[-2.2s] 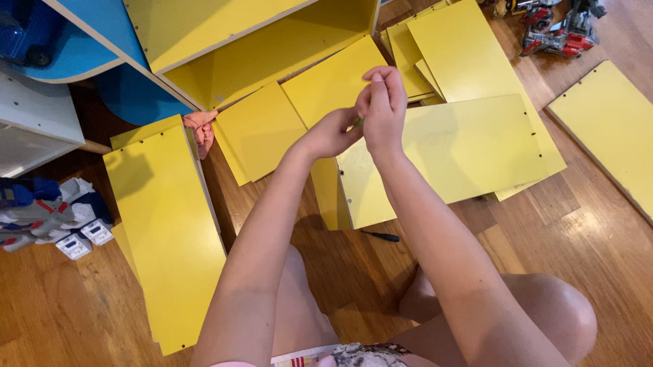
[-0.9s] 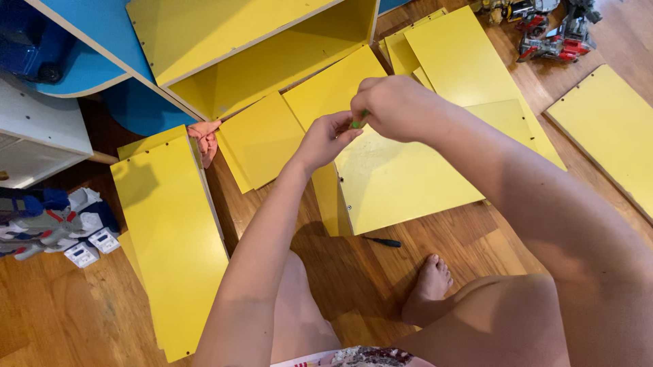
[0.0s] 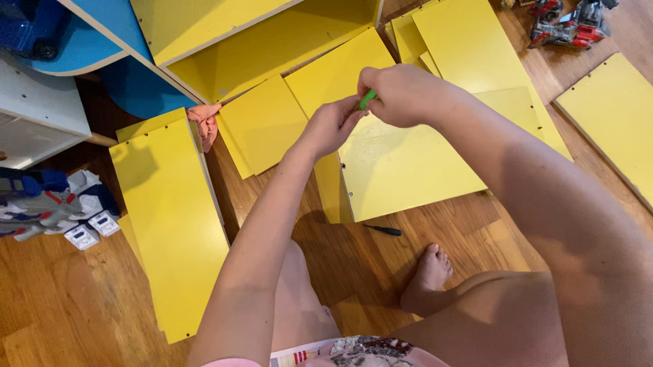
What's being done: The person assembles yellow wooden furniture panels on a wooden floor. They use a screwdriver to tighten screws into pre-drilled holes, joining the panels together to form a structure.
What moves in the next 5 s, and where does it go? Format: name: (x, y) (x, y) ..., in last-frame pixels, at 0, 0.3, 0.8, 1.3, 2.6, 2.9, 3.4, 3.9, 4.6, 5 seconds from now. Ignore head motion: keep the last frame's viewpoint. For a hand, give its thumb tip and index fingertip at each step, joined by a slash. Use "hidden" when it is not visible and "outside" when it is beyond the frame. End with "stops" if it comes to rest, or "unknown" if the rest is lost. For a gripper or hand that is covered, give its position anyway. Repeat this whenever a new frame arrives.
green-handled screwdriver: (366, 100) (368, 97) (378, 98) (368, 105) (351, 99) (360, 88) (357, 84) (362, 97) stops
left hand: (362, 117)/(361, 112) (364, 113)/(363, 104) (373, 107)/(374, 92) (371, 115)/(368, 105) (358, 108)/(359, 96) (361, 107)/(365, 97) (363, 107)/(363, 99) (361, 109)/(361, 93) (367, 112)/(363, 103) (365, 109)/(360, 96)
right hand: (373, 107)/(368, 94) (374, 107)/(365, 104) (377, 87)/(386, 88) (365, 102)/(384, 96) (356, 96)/(367, 82) (362, 95)/(362, 83) (357, 97)/(363, 88) (370, 87)/(368, 81) (369, 97)/(367, 93) (365, 88)/(385, 83)

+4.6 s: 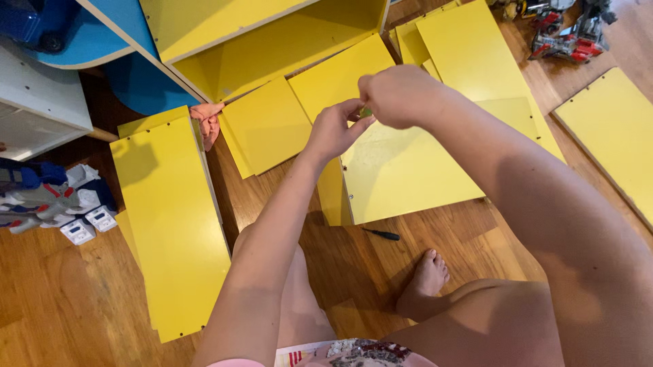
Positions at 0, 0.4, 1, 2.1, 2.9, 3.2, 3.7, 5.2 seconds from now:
green-handled screwdriver: (365, 110) (368, 108) (365, 110) (369, 109) (370, 112) (371, 114) (410, 87) (348, 141)
left hand: (371, 121)/(367, 112) (369, 117)/(364, 104) (372, 121)/(366, 107) (373, 120)/(373, 105) (376, 124)/(374, 108) (379, 129)/(374, 114) (347, 142)/(348, 132) (359, 174)/(331, 156)
right hand: (374, 106)/(372, 102) (371, 97)/(390, 93) (370, 102)/(380, 97) (377, 114)/(372, 102) (373, 116)/(380, 103) (385, 114)/(377, 102) (416, 54)/(418, 59) (345, 152)/(357, 159)

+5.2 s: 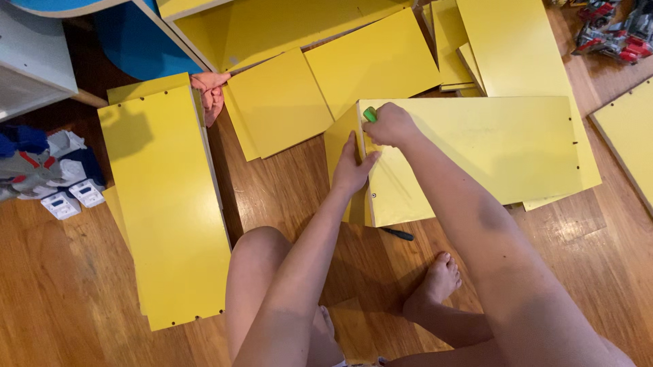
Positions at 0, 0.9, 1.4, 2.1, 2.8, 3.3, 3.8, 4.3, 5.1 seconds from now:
green-handled screwdriver: (370, 115) (368, 118) (385, 91) (363, 48) (447, 150) (467, 145) (454, 29) outside (407, 64)
long yellow panel with attached end piece: (471, 155) (467, 155) (482, 136) (477, 71) (473, 74) (501, 29) outside outside (367, 4)
small metal screw: hidden hidden hidden hidden (342, 93) (342, 93) (342, 93) (342, 93) (359, 93)
left hand: (379, 152)/(350, 130) (367, 212)/(345, 183) (379, 199)/(358, 163) (375, 150)/(354, 120) (372, 154)/(350, 123) (296, 111)/(281, 105) (317, 133)/(304, 127) (335, 130)/(316, 115) (353, 135)/(350, 123)
right hand: (366, 127)/(378, 136) (364, 125)/(377, 123) (384, 99)/(394, 97) (365, 56)/(373, 51) (460, 123)/(459, 122) (472, 123)/(472, 115) (441, 15)/(434, 11) outside/(423, 3) (437, 18)/(407, 61)

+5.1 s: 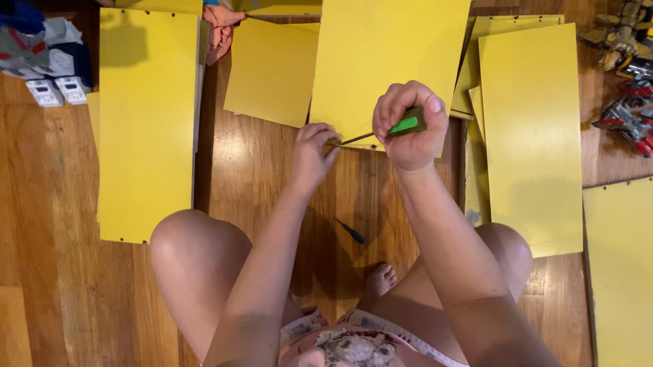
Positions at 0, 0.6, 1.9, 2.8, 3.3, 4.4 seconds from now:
green-handled screwdriver: (396, 127) (378, 148) (329, 136) (347, 134) hidden hidden
small metal screw: (336, 144) (322, 144) hidden hidden hidden hidden
left hand: (339, 149)/(338, 137) (339, 152)/(338, 146) (342, 151)/(341, 149) (349, 145)/(351, 129) (351, 141)/(352, 134) (350, 141)/(350, 140)
right hand: (439, 97)/(399, 121) (409, 129)/(380, 148) (322, 112)/(318, 133) (352, 134)/(360, 118) (346, 140)/(364, 127) (362, 156)/(362, 144)

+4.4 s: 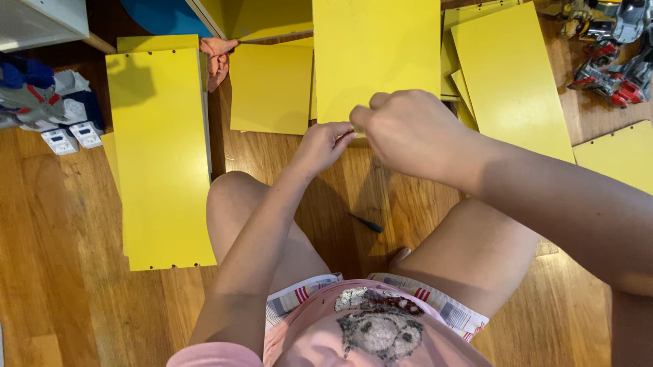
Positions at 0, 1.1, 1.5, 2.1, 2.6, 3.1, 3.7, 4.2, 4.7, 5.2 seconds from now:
right hand: (372, 137)/(370, 127) (353, 128)/(379, 116) (353, 127)/(386, 120) (348, 126)/(369, 110) (358, 138)/(365, 125) (356, 138)/(352, 123) (353, 139)/(358, 114) (356, 140)/(352, 119) stops

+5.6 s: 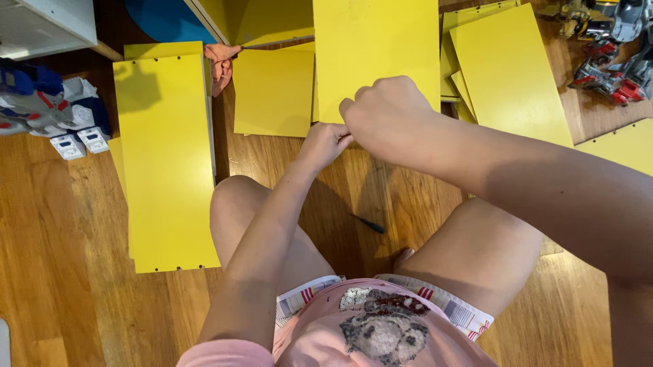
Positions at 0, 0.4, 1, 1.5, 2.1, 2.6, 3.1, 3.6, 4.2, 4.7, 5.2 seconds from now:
green-handled screwdriver: hidden hidden (445, 124) (417, 121) (496, 36) outside outside outside (479, 84) (444, 108) (442, 110)
left hand: (354, 138)/(355, 134) (347, 141)/(346, 138) (340, 139)/(344, 138) (373, 108)/(367, 110) (482, 18)/outside outside outside outside (431, 109)/(430, 82) (454, 125)/(438, 104) (452, 119)/(436, 98)
right hand: (363, 129)/(366, 114) (374, 134)/(363, 122) (458, 124)/(463, 117) (407, 102)/(404, 106) (501, 1)/(499, 4) outside outside outside (488, 89)/(470, 82) (447, 108)/(445, 109) (442, 106)/(442, 113)

